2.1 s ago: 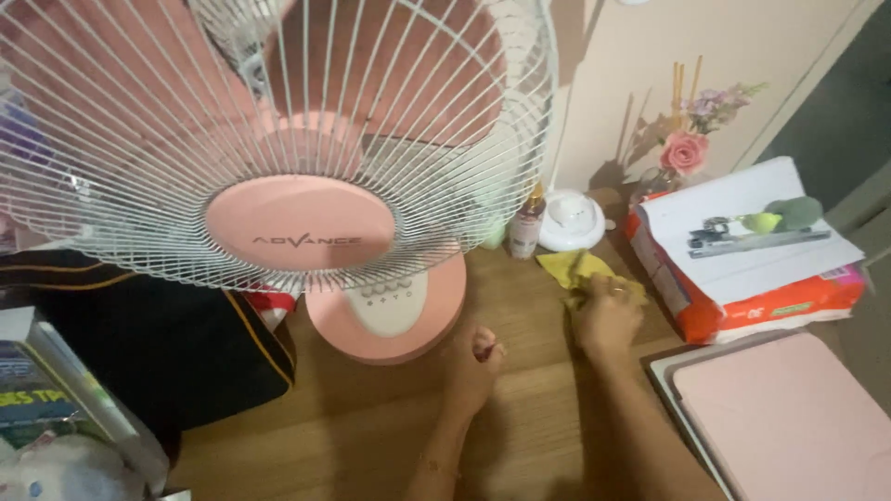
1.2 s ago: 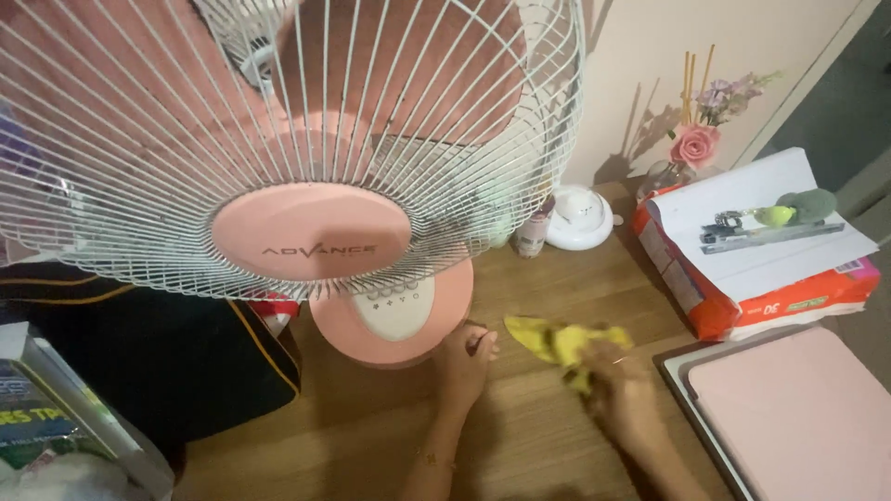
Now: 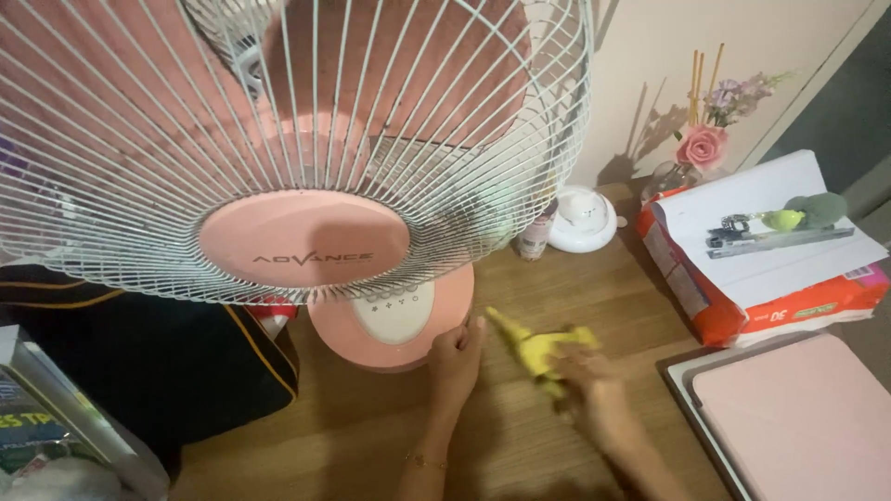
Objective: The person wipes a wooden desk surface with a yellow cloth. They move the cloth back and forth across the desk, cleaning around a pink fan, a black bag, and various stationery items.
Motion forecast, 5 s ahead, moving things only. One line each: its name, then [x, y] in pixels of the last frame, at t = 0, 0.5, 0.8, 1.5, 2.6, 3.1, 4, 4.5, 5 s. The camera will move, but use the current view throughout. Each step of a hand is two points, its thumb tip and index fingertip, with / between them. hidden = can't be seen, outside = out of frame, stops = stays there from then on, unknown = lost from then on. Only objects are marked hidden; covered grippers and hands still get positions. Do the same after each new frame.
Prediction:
yellow cloth: [547, 351] [543, 332] [615, 287] [584, 288] [543, 425] [516, 470] [613, 488] outside outside
left hand: [481, 322]/[457, 355] [489, 336]/[470, 353] [492, 338]/[475, 355] [479, 349]/[462, 363] [454, 380]/[440, 401] [462, 402]/[446, 418] [452, 441]/[439, 458] [473, 463]/[464, 485] outside
right hand: [560, 375]/[550, 361] [556, 357]/[545, 355] [616, 309]/[629, 313] [586, 314]/[582, 312] [565, 436]/[554, 418] [557, 495]/[526, 479] [632, 496]/[619, 494] outside outside

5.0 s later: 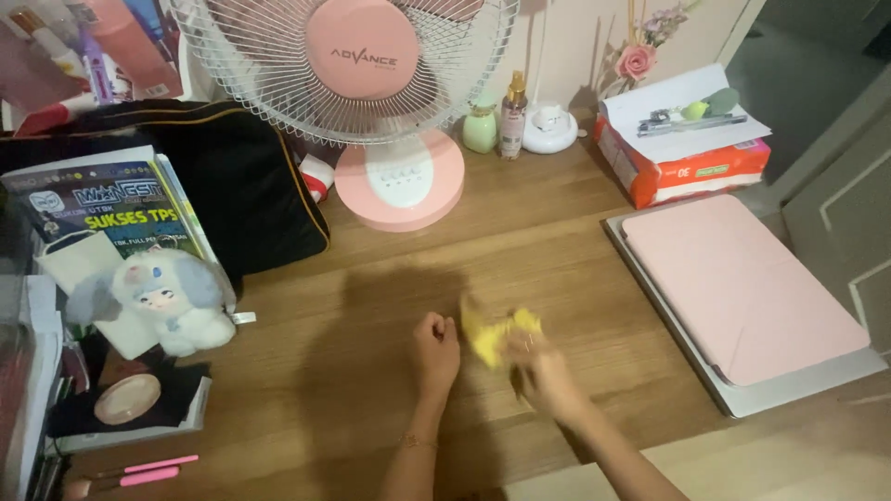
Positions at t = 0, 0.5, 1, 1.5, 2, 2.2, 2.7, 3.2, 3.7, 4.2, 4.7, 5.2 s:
yellow cloth: [497, 334] [523, 303] [592, 331] [584, 376] [499, 400] [586, 367] [477, 441] [427, 365] [475, 331] [505, 369] [515, 403] [432, 401]
left hand: [447, 321]/[441, 336] [446, 339]/[436, 360] [441, 350]/[440, 368] [439, 380]/[436, 394] [417, 392]/[410, 413] [414, 393]/[403, 415] [392, 388]/[383, 413] [379, 402]/[369, 427] [362, 407]/[356, 422] [351, 405]/[341, 430] [354, 412]/[342, 439] [375, 402]/[366, 422]
right hand: [516, 358]/[502, 355] [540, 327]/[525, 320] [589, 352]/[585, 327] [595, 391]/[576, 382] [528, 426]/[505, 413] [623, 396]/[601, 377] [504, 458]/[493, 455] [447, 379]/[432, 381] [477, 356]/[473, 349] [525, 380]/[509, 378] [545, 425]/[525, 411] [465, 423]/[448, 413]

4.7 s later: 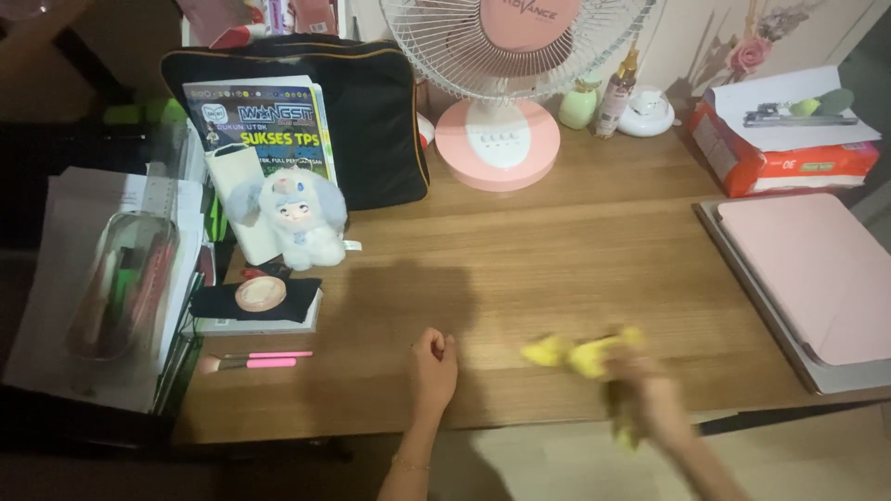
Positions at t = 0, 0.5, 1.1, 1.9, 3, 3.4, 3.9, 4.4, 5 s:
yellow cloth: [592, 358] [519, 340] [530, 327] [614, 236] [417, 295] [514, 252] [545, 337] [563, 370] [629, 350]
left hand: [447, 338]/[438, 357] [467, 332]/[460, 347] [458, 320]/[451, 334] [449, 284]/[440, 300] [391, 287]/[387, 301] [406, 299]/[401, 317] [425, 309]/[420, 327] [456, 330]/[449, 349] [465, 355]/[458, 365]
right hand: [620, 381]/[601, 365] [548, 363]/[533, 352] [560, 347]/[550, 321] [607, 247]/[628, 238] [449, 311]/[420, 295] [527, 292]/[529, 261] [580, 353]/[569, 332] [616, 409]/[592, 387] [667, 389]/[656, 359]

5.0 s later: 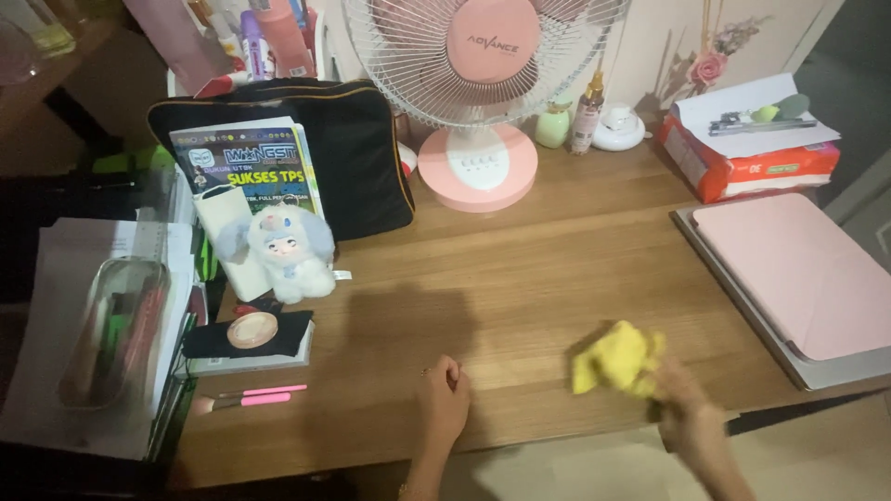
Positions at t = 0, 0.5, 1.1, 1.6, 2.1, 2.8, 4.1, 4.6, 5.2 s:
yellow cloth: [620, 359] [543, 357] [518, 350] [537, 293] [609, 301] [577, 299] [490, 334] [554, 416] [501, 347]
left hand: [458, 377]/[451, 387] [469, 354]/[461, 370] [453, 348]/[445, 365] [454, 353]/[447, 368] [461, 348]/[455, 363] [448, 343]/[442, 360] [416, 392]/[411, 419] [446, 375]/[443, 399] [468, 356]/[463, 373]
right hand: [659, 395]/[646, 366] [595, 402]/[566, 372] [565, 393]/[538, 364] [549, 342]/[546, 309] [624, 331]/[628, 312] [597, 337]/[600, 308] [510, 384]/[504, 337] [608, 417]/[587, 417] [539, 403]/[532, 366]

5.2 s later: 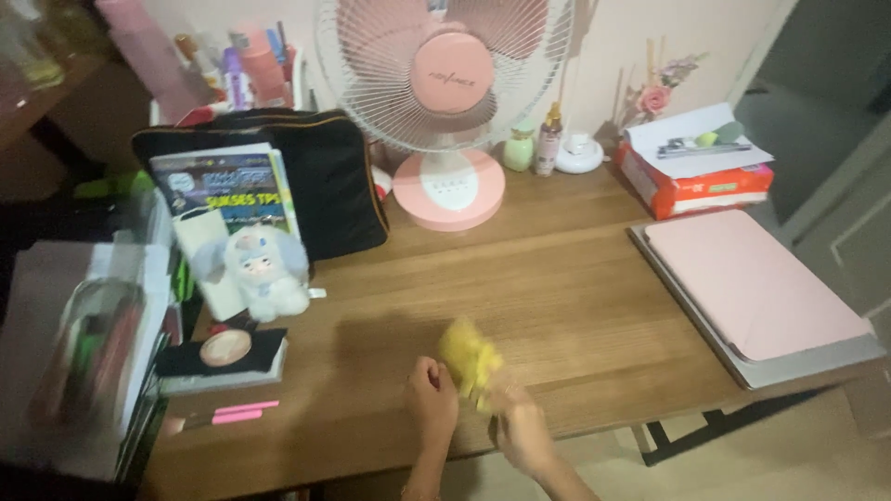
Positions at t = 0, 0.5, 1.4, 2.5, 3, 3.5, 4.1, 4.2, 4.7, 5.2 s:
yellow cloth: [471, 360] [597, 327] [581, 305] [578, 247] [577, 236] [616, 243] [589, 261] [602, 247] [552, 277] [525, 245]
left hand: [437, 368]/[432, 386] [456, 353]/[451, 368] [516, 312]/[509, 326] [524, 279]/[525, 281] [524, 274]/[521, 280] [523, 280]/[522, 281] [518, 280]/[515, 285] [513, 283]/[510, 287] [501, 291]/[500, 297] [489, 297]/[486, 303]
right hand: [507, 414]/[500, 377] [630, 361]/[630, 332] [576, 334]/[576, 314] [585, 264]/[580, 243] [589, 256]/[580, 236] [605, 279]/[615, 255] [610, 297]/[604, 281] [608, 282]/[611, 262] [588, 314]/[566, 296] [542, 288]/[524, 265]

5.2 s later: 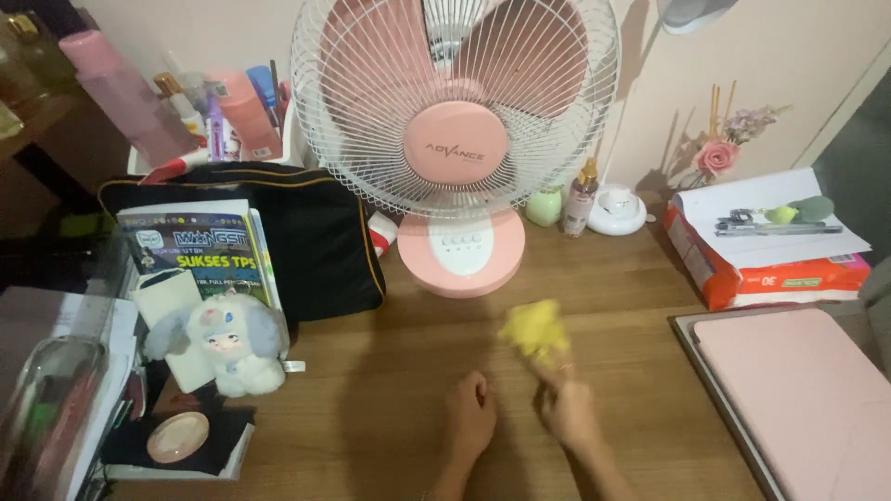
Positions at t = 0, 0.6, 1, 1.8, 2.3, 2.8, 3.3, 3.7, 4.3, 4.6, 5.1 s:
yellow cloth: [536, 330] [575, 335] [560, 413] [586, 377] [539, 446] [486, 434] [493, 397] [555, 408] [521, 346] [517, 328] [505, 305]
left hand: [487, 393]/[480, 405] [470, 407]/[464, 423] [464, 412]/[458, 429] [455, 436]/[447, 457] [435, 445]/[431, 466] [429, 459]/[418, 483] [432, 460]/[422, 479] [441, 441]/[430, 458] [446, 413]/[436, 427] [432, 403]/[427, 412] [442, 368]/[439, 374]
right hand: [552, 385]/[532, 355] [569, 378]/[564, 349] [597, 452]/[586, 442] [610, 424]/[595, 400] [583, 481]/[566, 473] [523, 477]/[499, 466] [511, 458]/[488, 424] [565, 464]/[580, 410] [517, 375]/[527, 351] [509, 352]/[520, 334] [511, 330]/[509, 307]

